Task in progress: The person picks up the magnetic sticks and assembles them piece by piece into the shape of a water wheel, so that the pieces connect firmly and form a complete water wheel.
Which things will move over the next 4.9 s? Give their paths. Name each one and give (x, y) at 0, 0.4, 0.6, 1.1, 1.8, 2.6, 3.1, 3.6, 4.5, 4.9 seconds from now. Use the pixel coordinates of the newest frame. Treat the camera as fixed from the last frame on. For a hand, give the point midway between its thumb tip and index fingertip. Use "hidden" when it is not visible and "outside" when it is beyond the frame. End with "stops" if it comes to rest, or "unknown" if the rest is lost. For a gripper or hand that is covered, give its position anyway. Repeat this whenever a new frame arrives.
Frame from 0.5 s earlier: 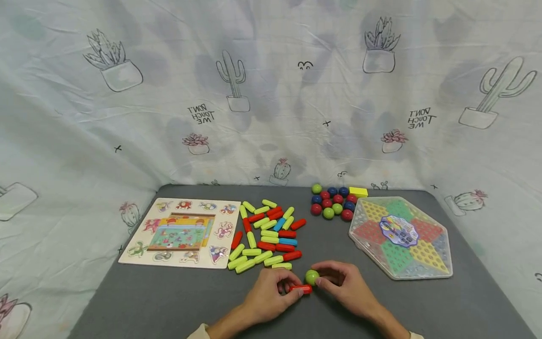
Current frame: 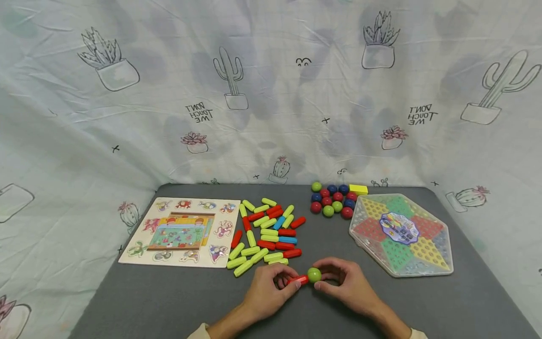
red magnetic stick: (299, 281) (309, 288) (311, 290) (311, 291) (311, 296) (313, 298) (317, 298) (318, 298) hidden hidden
lime magnetic stick: (279, 262) (279, 262) (279, 262) (286, 269) (296, 279) (298, 281) (301, 286) (301, 287) (310, 289) (315, 291)
red magnetic stick: (292, 253) (292, 253) (292, 253) (292, 253) (292, 253) (292, 253) (292, 253) (288, 263) (299, 279) (301, 285)
left hand: (299, 284) (285, 267) (278, 262) (287, 275) (296, 288) (300, 290) (288, 261) (291, 265) (300, 281) (278, 252)

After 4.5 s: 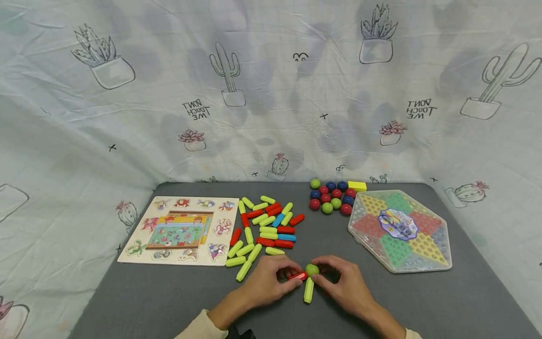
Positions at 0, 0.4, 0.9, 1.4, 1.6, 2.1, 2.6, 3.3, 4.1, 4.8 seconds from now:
red magnetic stick: hidden hidden hidden (329, 279) (326, 271) (321, 263) (314, 258) (314, 257) (308, 251) (307, 249)
lime magnetic stick: (308, 290) (313, 291) (317, 292) (317, 295) (318, 287) (318, 279) (320, 275) (320, 274) (319, 263) (318, 261)
red magnetic stick: (298, 277) (300, 283) (302, 285) (302, 293) (304, 288) (305, 285) (312, 288) (313, 288) (317, 278) (319, 276)
lime magnetic stick: (274, 251) (274, 251) (280, 255) (294, 274) (292, 273) (291, 272) (295, 286) (296, 286) (304, 286) (304, 285)
red magnetic stick: (284, 244) (284, 244) (284, 244) (284, 244) (284, 244) (284, 244) (284, 244) (286, 265) (294, 273) (290, 277)
left hand: (299, 279) (277, 250) (281, 261) (298, 281) (296, 278) (295, 276) (285, 251) (292, 269) (295, 273) (238, 267)
right hand: (309, 273) (310, 272) (311, 273) (309, 276) (314, 268) (313, 283) (315, 279) (315, 278) (312, 284) (314, 280)

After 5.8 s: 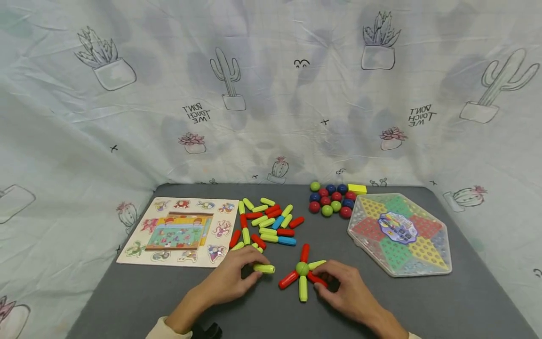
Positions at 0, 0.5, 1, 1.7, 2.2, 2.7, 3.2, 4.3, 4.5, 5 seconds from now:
green magnetic ball: (302, 268) (301, 273) (300, 274) (302, 276) (294, 283) hidden hidden (294, 281) (294, 282) hidden
red magnetic stick: (305, 253) (302, 257) (309, 261) (316, 271) (312, 289) (312, 294) (307, 300) (299, 304) (298, 305) (294, 306)
lime magnetic stick: (317, 265) (315, 268) (316, 279) (315, 290) (299, 305) (295, 307) (286, 310) hidden hidden hidden
red magnetic stick: (317, 280) (316, 283) (311, 293) (302, 297) (283, 307) (279, 306) hidden hidden hidden hidden
red magnetic stick: (288, 280) (287, 285) hidden hidden hidden hidden hidden (297, 262) (299, 263) (302, 266)
lime magnetic stick: (264, 268) (286, 267) (294, 266) (297, 257) (301, 266) (304, 269) (306, 272) (309, 282) (310, 282) (309, 287)
red magnetic ball: (346, 213) (346, 213) (346, 213) (346, 213) (345, 214) (330, 233) (319, 264) (326, 280) (326, 283) (327, 290)
left hand: (264, 274) (286, 271) (293, 273) (303, 281) (296, 286) (305, 272) (303, 278) (297, 289) stops
right hand: (311, 283) (310, 287) (313, 280) (347, 224) (342, 214) (329, 235) (319, 263) (333, 226) (332, 215) (326, 212)

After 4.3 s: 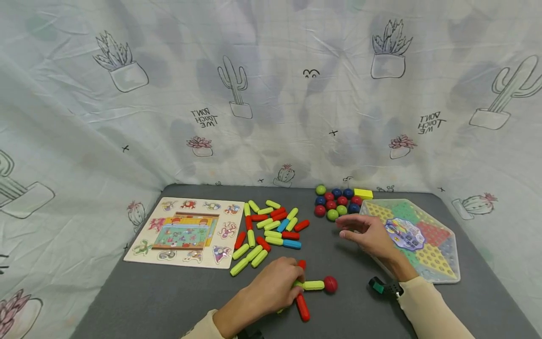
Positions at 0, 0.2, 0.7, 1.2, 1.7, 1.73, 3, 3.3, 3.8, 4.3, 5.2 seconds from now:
red magnetic stick: (302, 308) (301, 308) (298, 310) (297, 310) (295, 311) (296, 311) (283, 316) (283, 313) (282, 309) (280, 311) hidden
red magnetic stick: (302, 266) (303, 266) (306, 269) (306, 271) (305, 272) (305, 272) (313, 288) (315, 290) (315, 290) (315, 293) (315, 297)
lime magnetic stick: (313, 285) (314, 286) (314, 291) (314, 292) (313, 293) (313, 293) (308, 307) (307, 308) (307, 308) (306, 310) (304, 313)
red magnetic ball: (330, 284) (331, 287) (331, 294) (332, 297) (330, 298) (330, 298) (321, 326) (318, 328) (318, 329) (317, 331) (314, 334)
green magnetic ball: (332, 215) (332, 215) (332, 216) (331, 223) (319, 256) (318, 257) (331, 286) (331, 291) (332, 292) (332, 295) (333, 300)
green magnetic ball: (341, 210) (341, 210) (341, 210) (341, 210) (341, 210) (341, 210) (341, 210) (341, 210) (336, 220) (318, 251) (316, 264)
left hand: (301, 292) (301, 292) (301, 292) (304, 281) (299, 281) (299, 281) (301, 294) (302, 293) (300, 281) (300, 282) (298, 291)
right hand: (339, 230) (337, 219) (331, 216) (328, 222) (319, 254) (319, 255) (346, 218) (342, 211) (333, 221) (317, 250) (316, 263)

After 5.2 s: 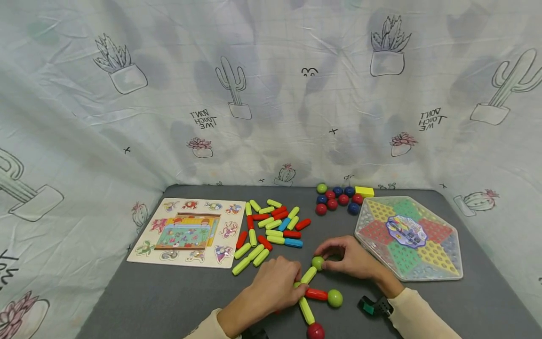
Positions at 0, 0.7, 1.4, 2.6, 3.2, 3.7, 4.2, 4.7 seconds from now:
red magnetic stick: hidden hidden (300, 263) (314, 269) (315, 268) (316, 269) (315, 276) (321, 283)
lime magnetic stick: (309, 275) (309, 275) (316, 279) (321, 288) (322, 288) (323, 290) (318, 296) (317, 302)
red magnetic stick: (317, 295) (316, 294) (319, 300) (309, 304) (310, 305) (310, 306) (305, 311) (299, 311)
red magnetic ball: (316, 331) (316, 331) (307, 333) (280, 317) (281, 316) (281, 316) hidden hidden
green magnetic ball: (335, 298) (335, 298) (337, 310) (316, 324) (316, 325) (315, 326) (308, 332) (294, 329)
green magnetic ball: (318, 263) (319, 263) (330, 272) (338, 294) (339, 293) (339, 296) (338, 305) (332, 320)
dark blue magnetic ball: (354, 209) (354, 209) (354, 209) (347, 214) (328, 250) (326, 258) (327, 268) (338, 282)
left hand: (300, 289) (301, 290) (306, 292) (309, 280) (308, 276) (309, 279) (303, 289) (306, 290)
right hand: (318, 261) (327, 245) (361, 209) (347, 215) (329, 249) (325, 258) (333, 252) (346, 216)

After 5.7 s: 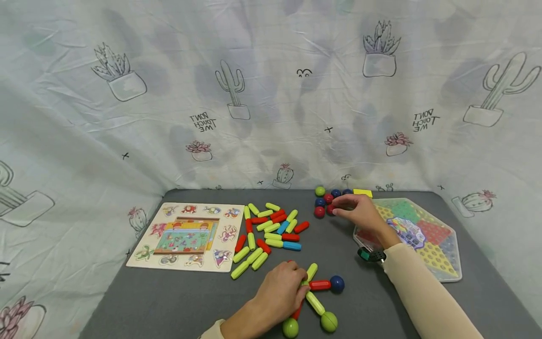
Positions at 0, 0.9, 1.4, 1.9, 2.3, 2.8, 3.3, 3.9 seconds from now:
red magnetic stick: hidden hidden hidden (294, 267) (302, 267) (305, 269) stops
lime magnetic stick: (311, 272) (312, 271) (313, 271) (313, 279) (318, 284) stops
red magnetic stick: (320, 285) (321, 285) (321, 286) (320, 293) (319, 301) stops
lime magnetic stick: (315, 303) (315, 302) (315, 304) (313, 311) (306, 314) (304, 315) (303, 312) (302, 311)
green magnetic ball: (329, 321) (329, 321) (328, 323) (324, 331) (310, 335) (306, 334) stops
dark blue magnetic ball: (337, 283) (337, 283) (338, 286) (337, 295) (337, 310) (335, 315) stops
red magnetic ball: (332, 209) (333, 234) (320, 259) (325, 266) (332, 277) (332, 279) stops
red magnetic ball: (319, 212) (319, 212) (319, 212) (319, 212) (319, 212) (319, 212) (318, 215) (315, 246)
right hand: (331, 208) (329, 234) (318, 260) (322, 261) (330, 226) (322, 209) (315, 214) (313, 245)

